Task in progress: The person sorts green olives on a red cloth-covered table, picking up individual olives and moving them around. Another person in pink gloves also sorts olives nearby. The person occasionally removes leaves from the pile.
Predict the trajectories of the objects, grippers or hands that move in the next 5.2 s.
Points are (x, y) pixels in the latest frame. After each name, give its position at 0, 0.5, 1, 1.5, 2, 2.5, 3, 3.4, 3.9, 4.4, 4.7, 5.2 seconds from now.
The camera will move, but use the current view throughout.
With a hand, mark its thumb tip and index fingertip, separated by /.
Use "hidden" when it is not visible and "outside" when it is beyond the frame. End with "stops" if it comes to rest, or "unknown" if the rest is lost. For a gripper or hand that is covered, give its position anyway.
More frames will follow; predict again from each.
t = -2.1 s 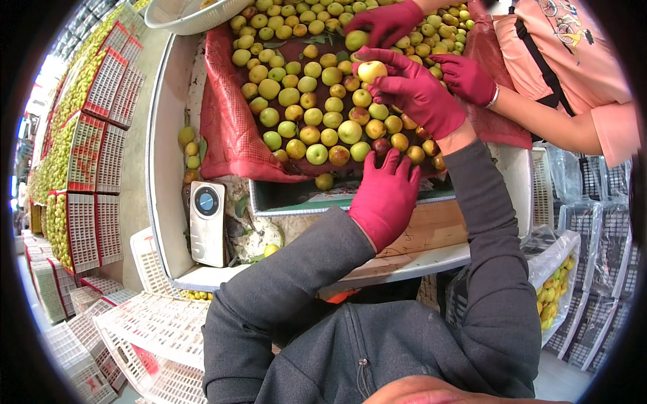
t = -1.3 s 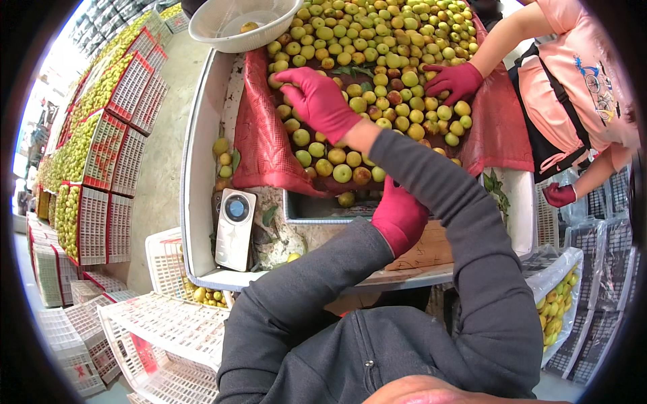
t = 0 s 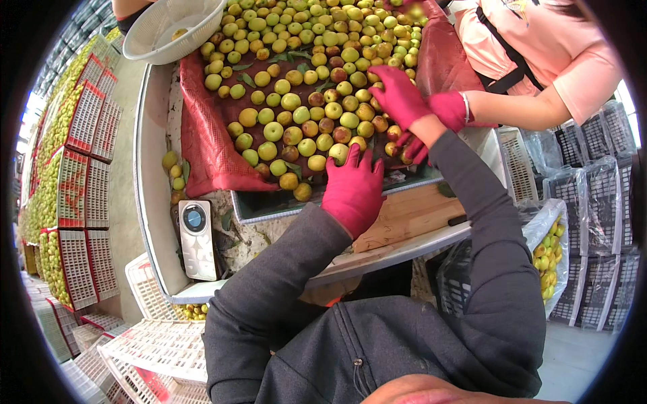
left hand: (380, 198)/(376, 162) (389, 186)/(387, 153) (390, 171)/(387, 143) (390, 187)/(391, 153) (383, 193)/(382, 152) (382, 197)/(380, 164) (385, 198)/(377, 178) (386, 198)/(373, 187) (386, 197)/(375, 184) (388, 197)/(378, 187) (389, 196)/(379, 190) (387, 200)/(374, 191)
right hand: (371, 83)/(370, 67) (354, 48)/(357, 44) (103, 301)/(107, 274) (252, 114)/(249, 83) (320, 90)/(318, 68) (308, 143)/(295, 109) (357, 124)/(364, 83) (345, 89)/(351, 60) (283, 121)/(280, 84) (256, 85)/(257, 52) (234, 127)/(220, 98) (356, 45)/(355, 32)

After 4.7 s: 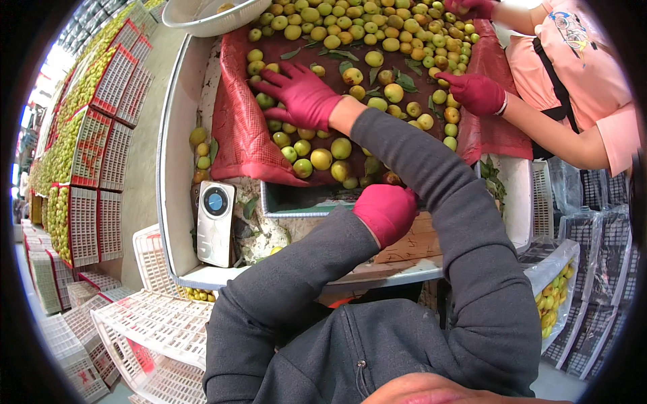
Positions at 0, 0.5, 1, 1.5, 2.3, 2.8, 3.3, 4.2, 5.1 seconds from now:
yellow olive with brown patch: hidden (406, 46) (395, 54) (386, 67) (181, 162) hidden hidden hidden hidden
right hand: (265, 117)/(254, 85) (400, 51)/(401, 38) (394, 51)/(385, 50) (398, 56)/(358, 67) (146, 198)/(161, 186) (324, 57)/(328, 34) (253, 93)/(245, 60) (373, 37)/(392, 18) (397, 93)/(402, 66)

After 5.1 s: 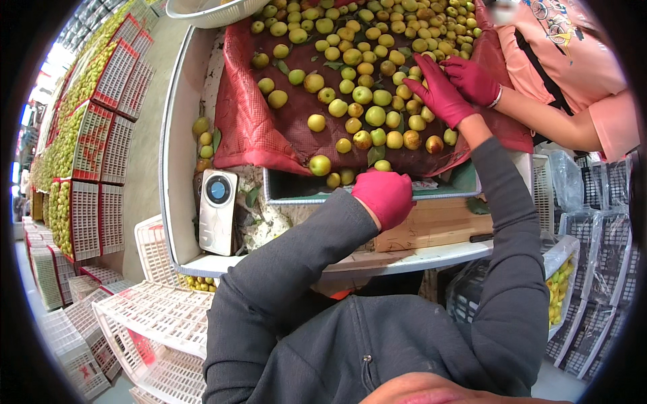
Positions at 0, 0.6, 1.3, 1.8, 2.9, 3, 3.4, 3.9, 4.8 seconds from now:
green olive: hidden hidden hidden hidden (148, 183) (122, 249) hidden hidden hidden
left hand: (409, 206)/(397, 191) (406, 207)/(399, 187) (409, 207)/(402, 186) (414, 207)/(406, 187) (406, 208)/(403, 199) (408, 201)/(404, 193) (419, 200)/(418, 184) (416, 201)/(407, 190) (408, 207)/(400, 188)
right hand: (401, 84)/(406, 58) (339, 148)/(330, 104) (287, 92)/(283, 57) (320, 32)/(315, 27) (123, 179)/(125, 176) (124, 214)/(110, 187) (282, 20)/(271, 16) (277, 32)/(282, 28) (295, 120)/(283, 88)

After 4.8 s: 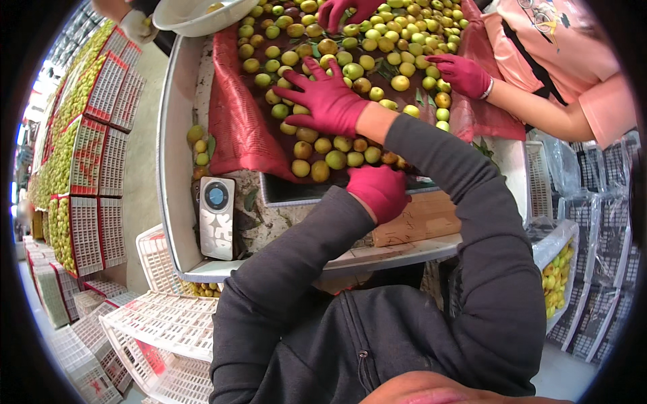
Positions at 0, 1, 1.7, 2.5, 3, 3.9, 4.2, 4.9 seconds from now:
left hand: (406, 202)/(397, 183) (406, 202)/(393, 188) (405, 203)/(393, 188) (405, 205)/(395, 187) (410, 203)/(399, 190) (412, 198)/(400, 195) (420, 198)/(415, 192) (402, 204)/(393, 186)
right hand: (289, 121)/(276, 90) (387, 118)/(406, 77) (355, 88)/(363, 54) (360, 61)/(368, 35) (306, 56)/(314, 23) (297, 41)/(305, 37) (171, 213)/(172, 190) (312, 163)/(284, 134)

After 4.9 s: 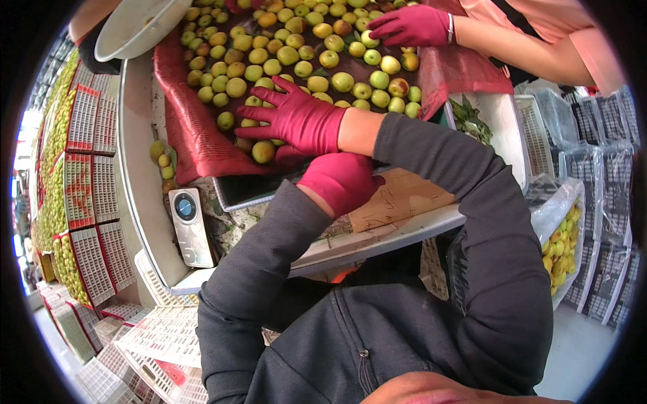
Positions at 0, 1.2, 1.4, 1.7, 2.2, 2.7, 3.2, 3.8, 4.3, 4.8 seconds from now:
left hand: (380, 182)/(369, 163) (383, 181)/(373, 162) (386, 182)/(375, 163) (387, 180)/(374, 164) (392, 177)/(381, 163) (389, 176)/(381, 164) (383, 179)/(368, 164) stops
right hand: (276, 155)/(239, 132) (331, 96)/(311, 73) (322, 114)/(304, 95) (274, 34)/(263, 28) (243, 28)/(249, 27) (213, 103)/(198, 80) (304, 135)/(281, 128) (323, 133)/(311, 104) (376, 88)/(370, 64) (346, 59)/(335, 33)

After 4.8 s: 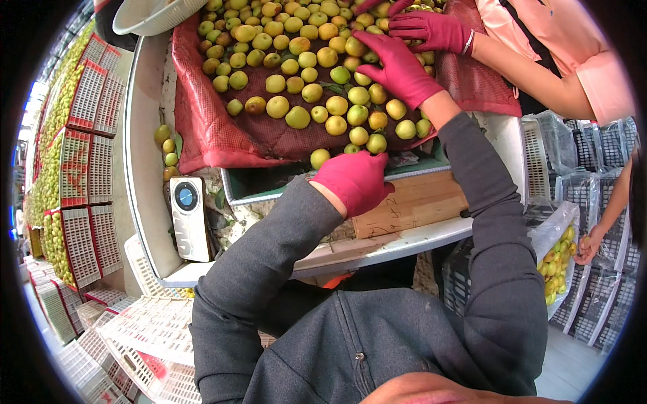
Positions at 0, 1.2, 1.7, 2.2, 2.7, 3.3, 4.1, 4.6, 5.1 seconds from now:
left hand: (388, 190)/(379, 163) (390, 189)/(379, 170) (391, 190)/(380, 173) (390, 189)/(379, 175) (388, 186)/(385, 176) (394, 177)/(405, 156) (387, 192)/(372, 176) (388, 191)/(377, 169) (388, 191)/(379, 168)
right hand: (363, 65)/(356, 39) (294, 99)/(277, 71) (271, 107)/(257, 87) (260, 128)/(243, 107) (251, 49)/(258, 34) (146, 216)/(124, 172) (308, 96)/(284, 81) (369, 65)/(359, 36) (368, 49)/(365, 44)

